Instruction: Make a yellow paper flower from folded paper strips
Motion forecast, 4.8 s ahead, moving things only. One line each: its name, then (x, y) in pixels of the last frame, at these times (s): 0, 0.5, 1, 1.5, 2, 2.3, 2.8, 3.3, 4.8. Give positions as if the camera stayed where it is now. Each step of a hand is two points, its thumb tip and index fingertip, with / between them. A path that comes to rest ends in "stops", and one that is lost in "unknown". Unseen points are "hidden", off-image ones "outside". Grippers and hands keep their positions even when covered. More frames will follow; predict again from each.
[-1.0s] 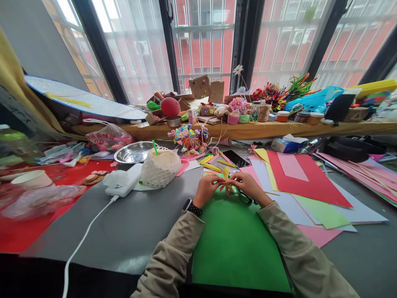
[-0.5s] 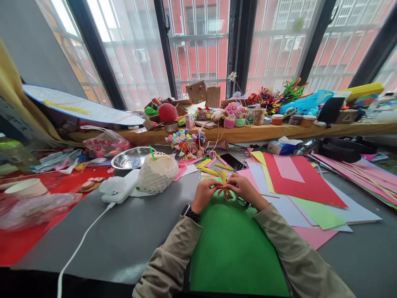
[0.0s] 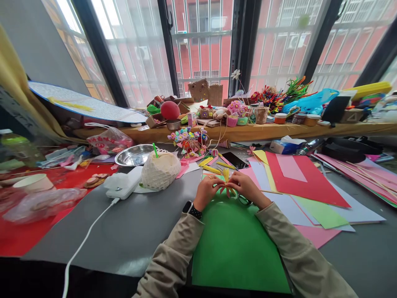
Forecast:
thin wooden skewer: (251, 189) (251, 187) (252, 185) (253, 185) (234, 180) (234, 180) (232, 178) (228, 176) (227, 180)
left hand: (223, 184)/(226, 184) (223, 184)/(225, 184) (223, 184)/(226, 184) (224, 186)/(226, 183) (222, 186)/(225, 180) (223, 187)/(226, 185) (224, 184)/(226, 183) (224, 183)/(220, 170) (223, 186)/(222, 176)

